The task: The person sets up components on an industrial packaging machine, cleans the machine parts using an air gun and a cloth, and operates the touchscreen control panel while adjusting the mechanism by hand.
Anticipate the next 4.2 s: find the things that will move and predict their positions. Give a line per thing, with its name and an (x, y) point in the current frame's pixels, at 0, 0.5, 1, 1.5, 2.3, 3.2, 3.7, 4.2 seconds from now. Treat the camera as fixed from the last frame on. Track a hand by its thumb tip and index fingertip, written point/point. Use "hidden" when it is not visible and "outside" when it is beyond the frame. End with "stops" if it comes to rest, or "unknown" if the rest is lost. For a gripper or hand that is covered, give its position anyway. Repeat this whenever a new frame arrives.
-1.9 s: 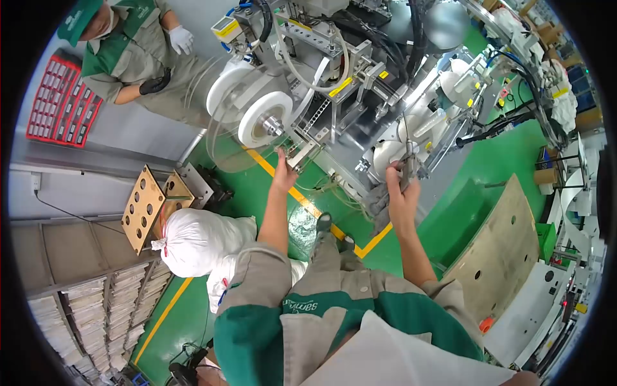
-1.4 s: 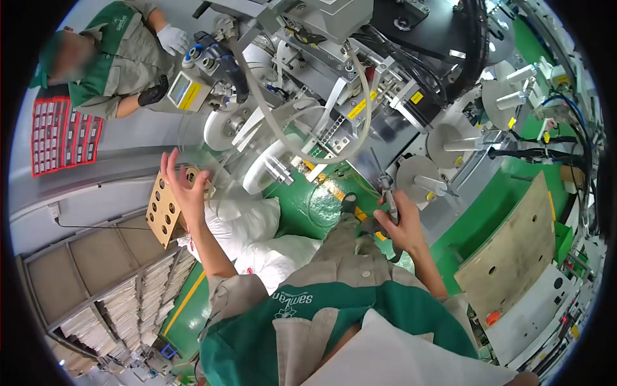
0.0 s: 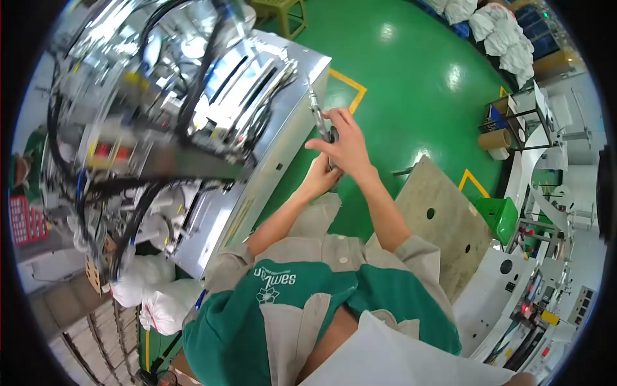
metal air gun: (320, 121) (372, 7) (280, 57) hidden hidden hidden hidden hidden
grey cloth: (334, 154) (369, 15) (312, 15) (273, 10) (329, 24) (344, 59) (342, 86) (302, 116)
left hand: (345, 168)/(342, 153) (375, 18)/(376, 19) (285, 57)/(284, 61) (272, 15)/(274, 15) (326, 21)/(324, 28) (342, 63)/(339, 66) (344, 89)/(347, 95) (300, 114)/(307, 116)
right hand: (311, 141)/(330, 111) (377, 12)/(374, 11) (311, 8)/(315, 12) (288, 6)/(279, 6) unknown

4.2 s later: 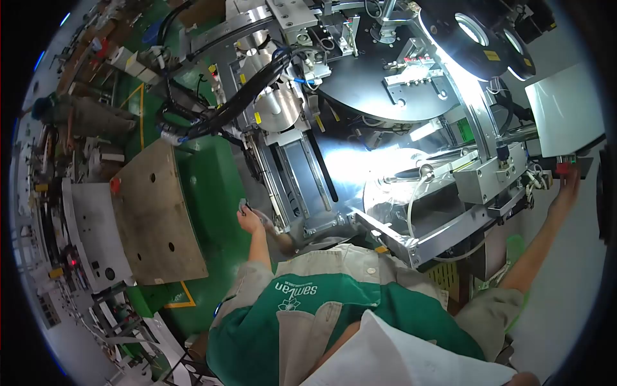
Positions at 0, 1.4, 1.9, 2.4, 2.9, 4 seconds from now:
grey cloth: (243, 206) (240, 198) (241, 197) (240, 196) hidden (349, 210)
left hand: (242, 206)/(243, 209) (238, 196)/(237, 198) (241, 194)/(240, 197) (240, 194)/(239, 195) (238, 207)/(237, 211) (355, 223)/(354, 215)

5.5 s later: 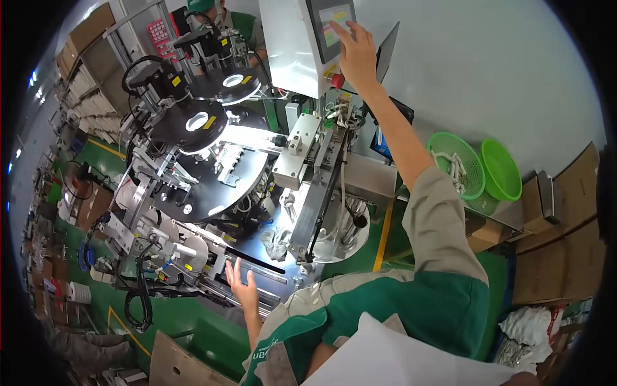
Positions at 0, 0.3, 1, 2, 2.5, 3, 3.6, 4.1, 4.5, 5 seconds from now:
left hand: (250, 275)/(239, 260) (238, 274)/(229, 261) (215, 263)/(224, 258) (213, 170)/(203, 171) (245, 186)/(244, 184) (269, 149)/(264, 143) (229, 216)/(227, 215) (196, 265)/(203, 255) (307, 288)/(302, 275) (287, 250)/(282, 251)
right hand: (345, 43)/(333, 25) (350, 42)/(342, 24) (349, 86)/(356, 93) (238, 195)/(234, 175) (256, 148)/(259, 134) (253, 138)/(258, 139) (228, 171)/(249, 165) (236, 202)/(236, 208) (288, 272)/(287, 274) (469, 183)/(464, 185)

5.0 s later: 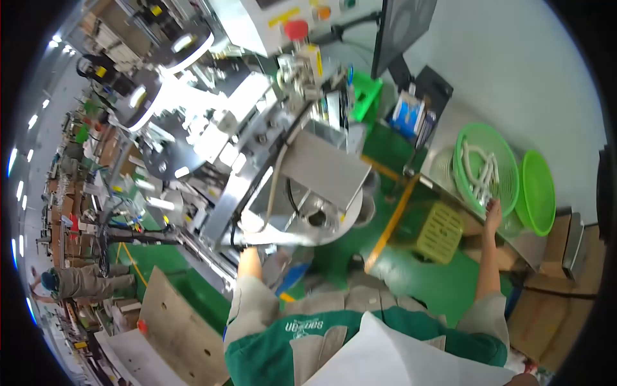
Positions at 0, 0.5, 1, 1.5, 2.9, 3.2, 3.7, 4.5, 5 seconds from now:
grey cloth: hidden (202, 291) (203, 293) (215, 289) (201, 252) (204, 250) (220, 236) (215, 244) (212, 245)
left hand: (260, 219)/(255, 219) (201, 293)/(202, 295) (206, 292)/(206, 291) (212, 292)/(214, 290) (191, 252)/(194, 248) (197, 250)/(199, 245) (212, 233)/(216, 229) (209, 241)/(212, 236) (207, 242)/(210, 237)
right hand: (497, 200)/(490, 198) outside outside outside outside outside outside outside outside

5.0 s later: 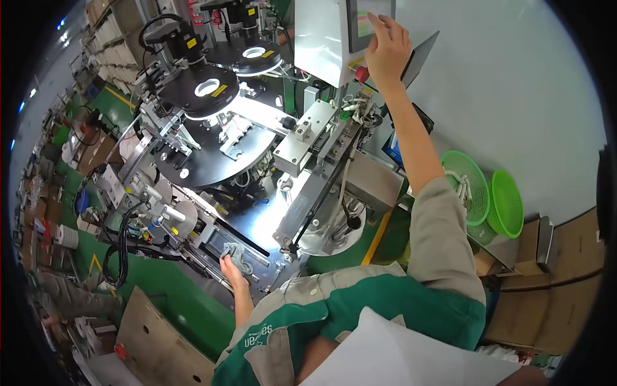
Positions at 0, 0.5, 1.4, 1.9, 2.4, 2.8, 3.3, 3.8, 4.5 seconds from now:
grey cloth: (235, 257) (235, 262) hidden hidden hidden (238, 223) (238, 223) hidden hidden
left hand: (226, 255)/(229, 250) (226, 254)/(228, 249) (188, 213)/(197, 202) (169, 196)/(173, 182) (170, 206)/(174, 193) (223, 190)/(225, 183) (224, 180)/(224, 166) (278, 143)/(276, 144) (244, 202)/(247, 202)
right hand: (379, 35)/(369, 16) (372, 35)/(362, 16) (182, 216)/(179, 212) (163, 179)/(159, 167) (177, 204)/(173, 198) (227, 156)/(234, 139) (228, 152)/(234, 141) (255, 117)/(261, 113) (209, 154)/(208, 153)

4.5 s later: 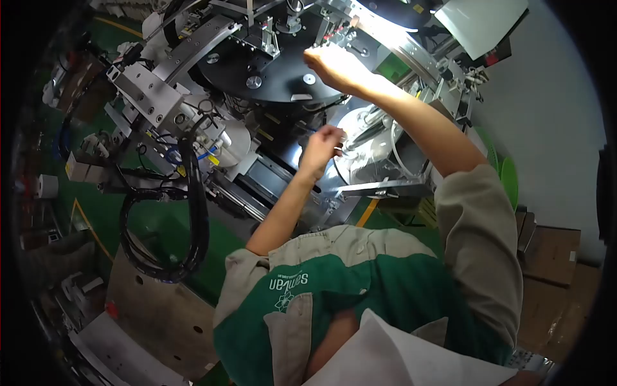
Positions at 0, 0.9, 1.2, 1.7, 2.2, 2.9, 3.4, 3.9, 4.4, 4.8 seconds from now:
grey cloth: hidden hidden hidden (263, 274) (260, 266) (327, 165) (328, 159) stops
left hand: (341, 133)/(343, 133) (329, 153)/(319, 147) (333, 166)/(323, 161) (268, 277)/(266, 281) (269, 266)/(264, 273) (332, 167)/(319, 162) (224, 237)/(227, 235) (231, 255)/(234, 253) (225, 247)/(226, 245) (222, 238)/(223, 236)
right hand: (315, 64)/(310, 62) (535, 85)/(536, 77) (518, 47)/(526, 38) (513, 49)/(526, 42) (497, 52)/(502, 47) (502, 58)/(495, 50) (500, 54)/(494, 55) (505, 63)/(502, 56) (501, 58)/(500, 52) (500, 58)/(499, 50)

